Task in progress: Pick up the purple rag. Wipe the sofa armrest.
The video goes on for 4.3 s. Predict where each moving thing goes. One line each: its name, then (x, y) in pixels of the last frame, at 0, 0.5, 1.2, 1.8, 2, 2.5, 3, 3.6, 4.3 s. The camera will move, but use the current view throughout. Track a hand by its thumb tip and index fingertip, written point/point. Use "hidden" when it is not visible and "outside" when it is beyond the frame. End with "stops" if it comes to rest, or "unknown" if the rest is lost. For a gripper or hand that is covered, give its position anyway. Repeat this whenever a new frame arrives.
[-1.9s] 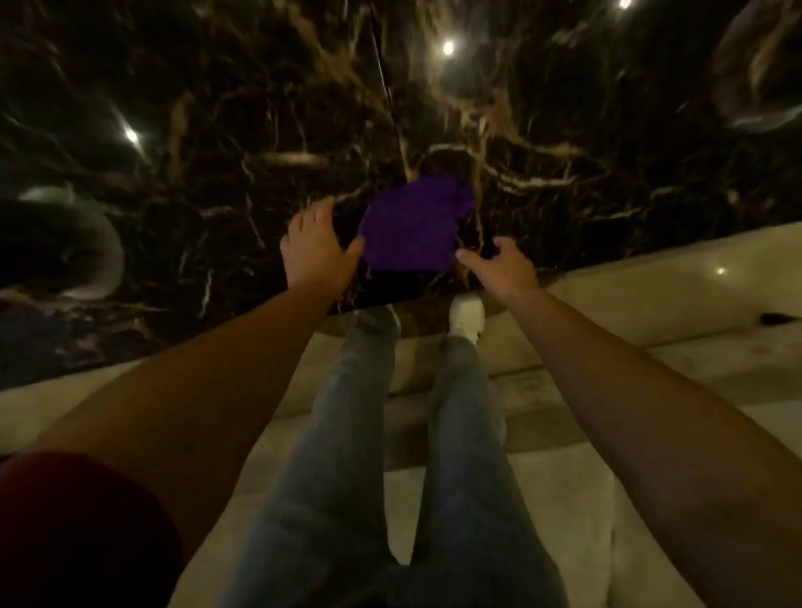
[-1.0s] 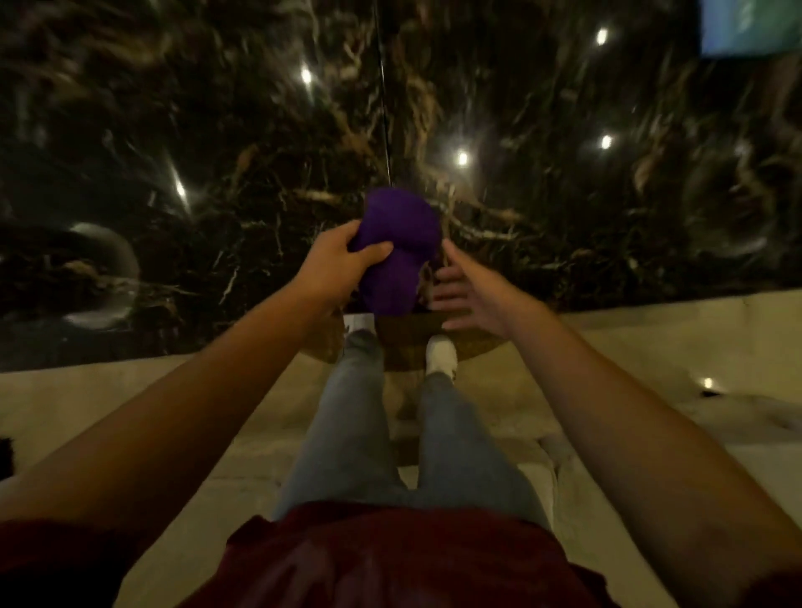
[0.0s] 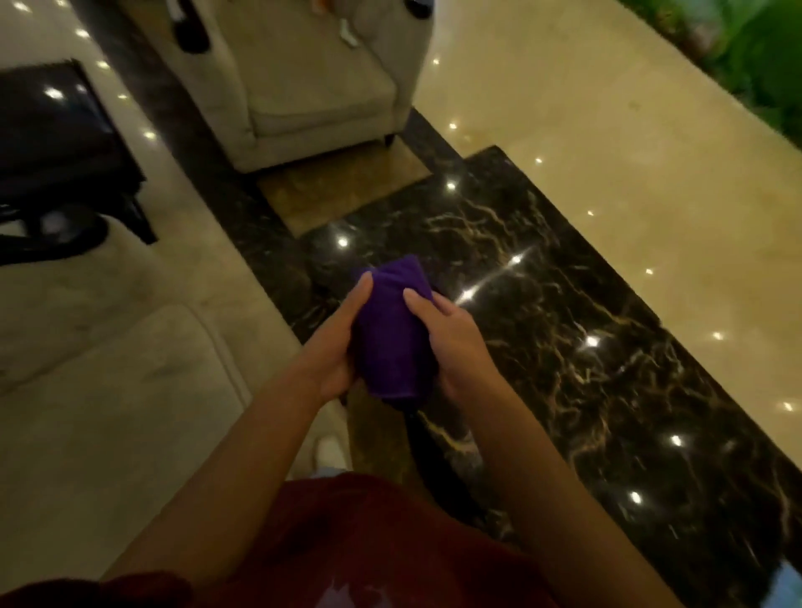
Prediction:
purple rag: (396, 331) (186, 248) (102, 152) outside outside (28, 207) (50, 219) outside outside
left hand: (378, 281)/(406, 292) (156, 218)/(173, 224) (60, 147)/(76, 163) outside outside/(3, 270) (1, 277)/(22, 286) outside outside outside
right hand: (399, 295)/(394, 288) (197, 210)/(218, 230) (69, 112)/(66, 129) (5, 138)/outside outside (46, 215)/(42, 212) (78, 233)/(44, 214) outside outside

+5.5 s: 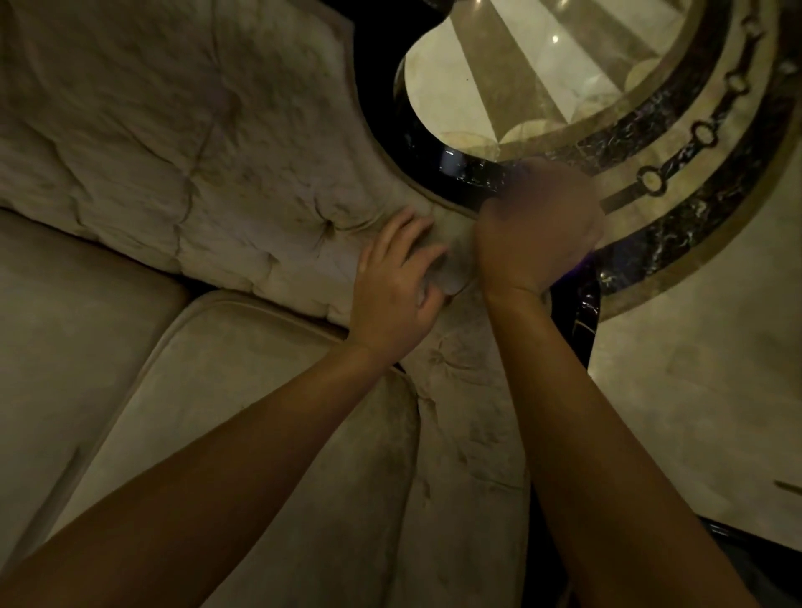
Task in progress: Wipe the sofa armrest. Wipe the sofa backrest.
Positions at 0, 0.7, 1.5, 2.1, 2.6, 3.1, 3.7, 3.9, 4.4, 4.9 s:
purple rag: (579, 266) (362, 175) (574, 296) (552, 522) outside outside outside outside outside hidden
left hand: (430, 276)/(438, 245) (389, 267)/(375, 242) (487, 387)/(455, 347) (483, 561)/(450, 510) outside outside outside outside outside unknown
right hand: (500, 206)/(530, 167) (386, 101)/(403, 60) (555, 292)/(618, 259) (533, 518)/(593, 493) outside outside outside outside outside unknown

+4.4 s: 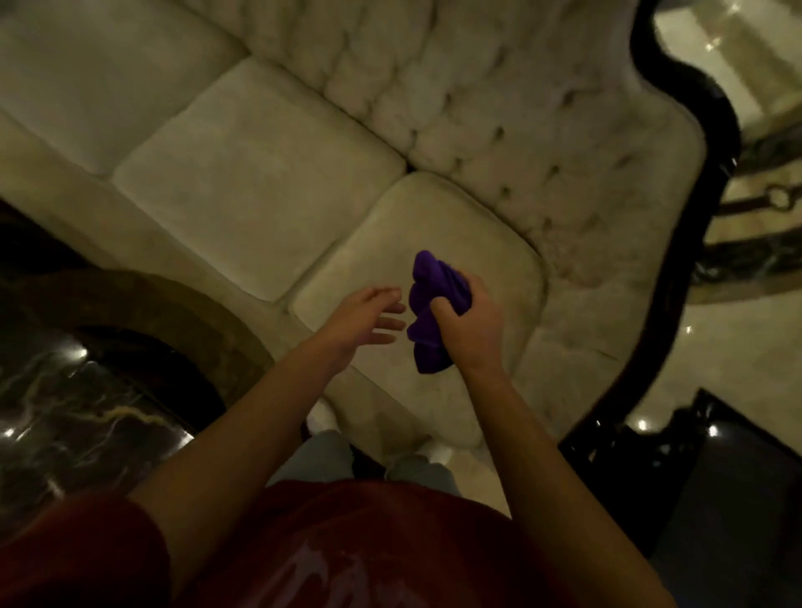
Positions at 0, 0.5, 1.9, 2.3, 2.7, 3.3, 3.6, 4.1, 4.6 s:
purple rag: (434, 311) (105, 181) outside outside outside outside outside outside outside
left hand: (397, 293)/(401, 294) (41, 137)/(61, 144) outside outside outside outside outside outside outside
right hand: (435, 301)/(445, 272) (78, 155)/(96, 150) outside outside outside outside outside outside outside

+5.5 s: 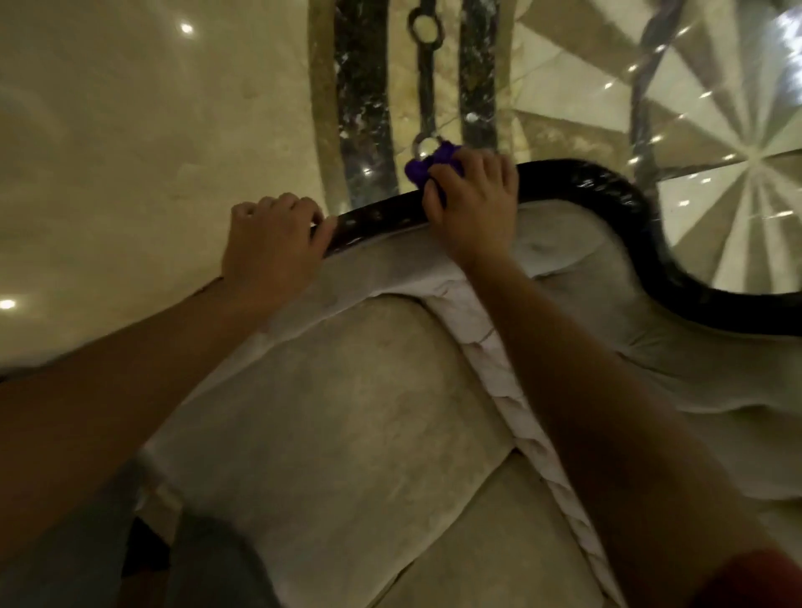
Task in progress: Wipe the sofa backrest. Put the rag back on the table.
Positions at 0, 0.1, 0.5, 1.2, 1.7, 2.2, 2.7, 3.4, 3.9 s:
purple rag: (436, 167) (466, 157) (626, 179) (714, 270) (636, 427) outside outside hidden outside
left hand: (329, 214)/(313, 223) (354, 207)/(335, 215) (449, 208)/(410, 196) (375, 268)/(354, 212) (362, 326)/(351, 281) outside/(549, 542) unknown
right hand: (436, 180)/(446, 175) (465, 175)/(474, 168) (621, 189)/(631, 174) (685, 302)/(719, 280) (645, 406)/(645, 391) outside unknown

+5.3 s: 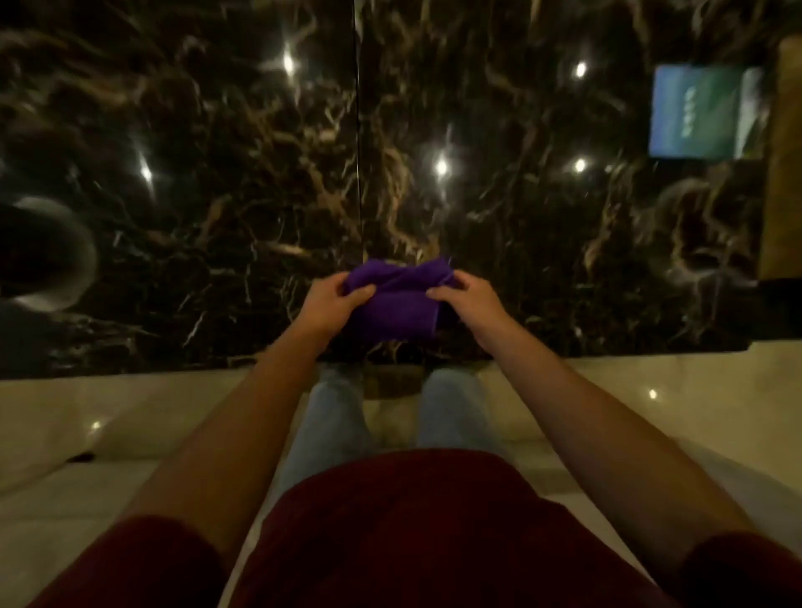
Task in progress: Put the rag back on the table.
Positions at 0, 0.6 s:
purple rag: (397, 298) (370, 306)
left hand: (373, 294)/(366, 285) (347, 303)/(342, 299)
right hand: (427, 301)/(430, 285) (388, 304)/(395, 296)

